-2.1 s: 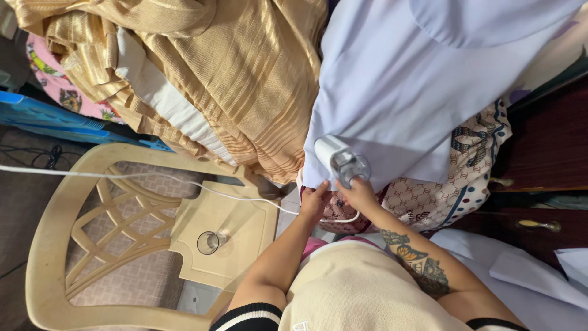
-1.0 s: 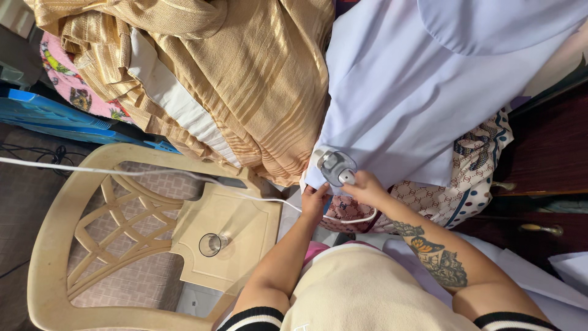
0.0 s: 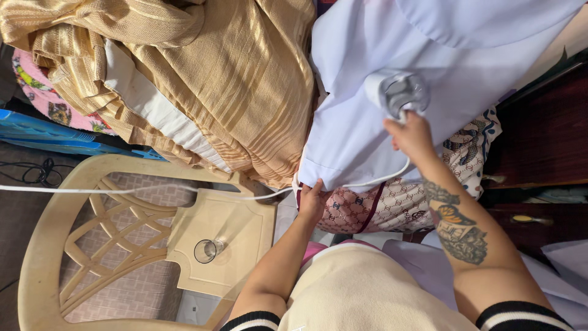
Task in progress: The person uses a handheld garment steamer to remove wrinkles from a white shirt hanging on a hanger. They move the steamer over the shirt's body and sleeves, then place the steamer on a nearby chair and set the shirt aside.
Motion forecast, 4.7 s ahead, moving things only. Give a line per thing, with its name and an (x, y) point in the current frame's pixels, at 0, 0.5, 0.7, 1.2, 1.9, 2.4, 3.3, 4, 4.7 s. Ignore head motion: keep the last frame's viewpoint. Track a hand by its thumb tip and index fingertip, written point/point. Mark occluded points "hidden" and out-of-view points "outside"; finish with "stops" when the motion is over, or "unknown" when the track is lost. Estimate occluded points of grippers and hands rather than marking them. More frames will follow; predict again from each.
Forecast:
white handheld garment steamer: (398, 94) (455, 42) (406, 100) (369, 157) (365, 172) (387, 136) (391, 149) (447, 100) (445, 110)
white collared shirt on a hanger: (409, 64) (398, 61) (396, 62) (394, 80) (396, 81) (397, 76) (400, 71) (393, 68) (390, 72)
left hand: (320, 180)/(317, 172) (338, 174)/(332, 161) (330, 168)/(329, 163) (329, 181)/(330, 178) (334, 181)/(334, 178) (335, 184)/(335, 181) (363, 178)/(358, 169) (362, 191)/(359, 189) (357, 191)/(356, 193)
right hand: (384, 123)/(390, 122) (424, 79)/(426, 81) (388, 128)/(389, 131) (357, 180)/(362, 184) (353, 193)/(357, 193) (370, 158)/(373, 163) (373, 170)/(374, 172) (417, 124)/(421, 131) (417, 132)/(419, 138)

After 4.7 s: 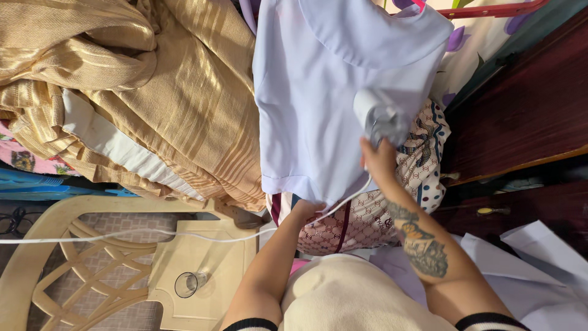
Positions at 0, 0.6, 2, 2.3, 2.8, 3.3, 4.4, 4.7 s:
white handheld garment steamer: (380, 118) (362, 159) (381, 140) (399, 120) (355, 174) (395, 143) (319, 163) (300, 175)
left hand: (326, 203)/(325, 205) (322, 206)/(319, 211) (317, 200)/(313, 207) (314, 199)/(311, 205) (311, 199)/(306, 210) (300, 183)/(310, 178) (325, 185)/(327, 188) (313, 197)/(319, 195)
right hand: (360, 140)/(364, 146) (345, 177)/(350, 183) (361, 156)/(364, 163) (375, 140)/(378, 140) (345, 195)/(347, 193) (374, 168)/(375, 168) (408, 114)/(401, 119) (428, 79)/(410, 74)

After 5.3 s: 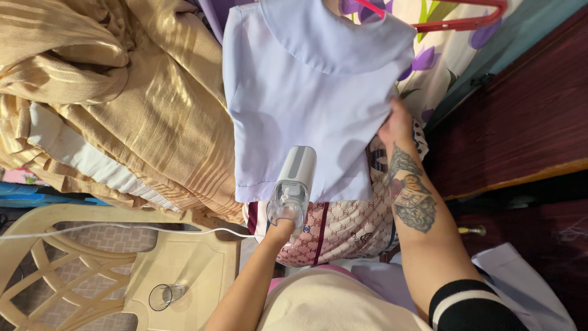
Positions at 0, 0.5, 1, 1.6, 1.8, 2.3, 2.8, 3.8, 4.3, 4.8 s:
white handheld garment steamer: (293, 185) (282, 183) (291, 193) (359, 210) (376, 220) (387, 194) (384, 190) (329, 122) (343, 95) (325, 132)
white collared shirt on a hanger: (311, 99) (328, 101) (323, 108) (330, 107) (325, 107) (328, 106) (314, 97) (290, 84) (295, 82) (298, 99)
left hand: (293, 211)/(300, 214) (286, 206)/(295, 209) (294, 215)/(300, 209) (322, 211)/(322, 210) (290, 190)/(294, 195) (292, 183)/(295, 188) (238, 158)/(260, 152) (241, 159)/(234, 147) (238, 151)/(238, 143) (234, 183)/(237, 181)
right hand: (392, 93)/(385, 89) (367, 176)/(371, 175) (369, 230)/(371, 231) (337, 231)/(340, 234) (349, 232)/(352, 234) (360, 209)/(361, 220) (354, 201)/(354, 207) (308, 141)/(316, 140) (320, 121)/(325, 122) (313, 156)/(324, 156)

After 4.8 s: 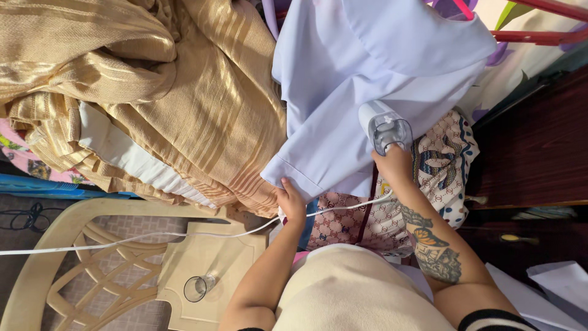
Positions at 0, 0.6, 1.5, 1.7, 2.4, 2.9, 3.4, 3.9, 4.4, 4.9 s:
white handheld garment steamer: (385, 128) (362, 145) (352, 155) (397, 124) (409, 137) (407, 139) (474, 112) (394, 57) (365, 182) (369, 183)
left hand: (285, 178)/(286, 176) (291, 183)/(292, 179) (292, 188)/(294, 183) (293, 188)/(295, 183) (287, 169)/(302, 160) (291, 162)/(299, 155) (291, 174)/(295, 168) (324, 184)/(321, 176) (328, 191)/(315, 179) (336, 196)/(321, 182)
right hand: (371, 153)/(381, 152) (357, 168)/(368, 161) (353, 181)/(355, 179) (385, 154)/(392, 154) (392, 165)/(395, 157) (383, 163)/(383, 159) (425, 130)/(450, 126) (387, 96)/(398, 84) (364, 206)/(366, 191) (367, 207)/(370, 198)

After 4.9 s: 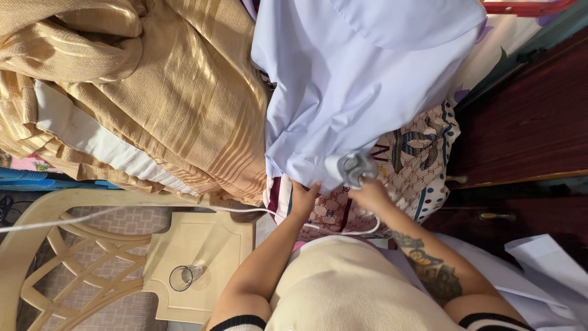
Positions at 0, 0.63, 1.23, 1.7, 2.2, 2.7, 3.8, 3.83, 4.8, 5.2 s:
white handheld garment steamer: (351, 168) (332, 168) (334, 165) (347, 176) (366, 171) (359, 163) (333, 142) (330, 148) (339, 150) (371, 118)
left hand: (320, 183)/(304, 170) (298, 180)/(305, 180) (301, 179)/(308, 180) (303, 181)/(308, 182) (308, 181)/(310, 183) (282, 166)/(285, 163) (261, 162)/(267, 161) (261, 162)/(267, 161) (313, 172)/(311, 175) (314, 187)/(311, 184)
right hand: (350, 192)/(353, 183) (337, 189)/(337, 180) (340, 187)/(342, 182) (348, 198)/(351, 192) (361, 193)/(371, 180) (359, 185)/(367, 179) (335, 168)/(343, 167) (333, 172)/(340, 170) (329, 175)/(333, 171) (351, 144)/(355, 142)

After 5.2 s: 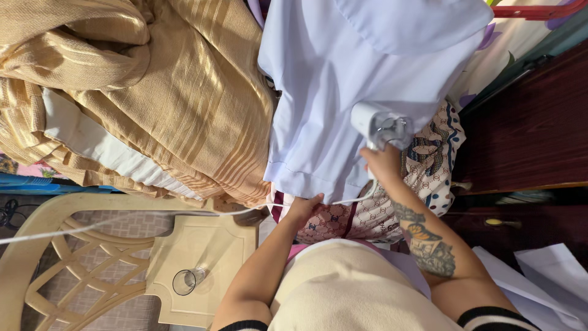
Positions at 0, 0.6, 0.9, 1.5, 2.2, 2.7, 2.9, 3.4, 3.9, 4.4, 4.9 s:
white handheld garment steamer: (382, 127) (378, 117) (345, 165) (359, 189) (314, 197) (293, 202) (305, 211) (367, 193) (333, 187) (313, 180) (315, 179)
white collared shirt on a hanger: (351, 85) (347, 84) (358, 86) (354, 84) (349, 97) (357, 105) (358, 107) (378, 110) (382, 111) (383, 109) (387, 107)
left hand: (321, 195)/(319, 191) (332, 203)/(329, 204) (335, 197)/(333, 196) (270, 157)/(281, 155) (330, 212)/(331, 209) (304, 221)/(303, 222) (318, 230)/(315, 228) (379, 208)/(367, 213) (348, 199)/(336, 207) (328, 194)/(315, 199) (324, 192)/(307, 181)
right hand: (361, 153)/(365, 151) (359, 144)/(364, 141) (343, 189)/(349, 177) (359, 209)/(363, 193) (317, 216)/(324, 207) (365, 185)/(366, 186) (401, 183)/(403, 183) (426, 197)/(423, 198) (440, 196)/(438, 196) (450, 193)/(448, 194) (453, 196)/(451, 195)

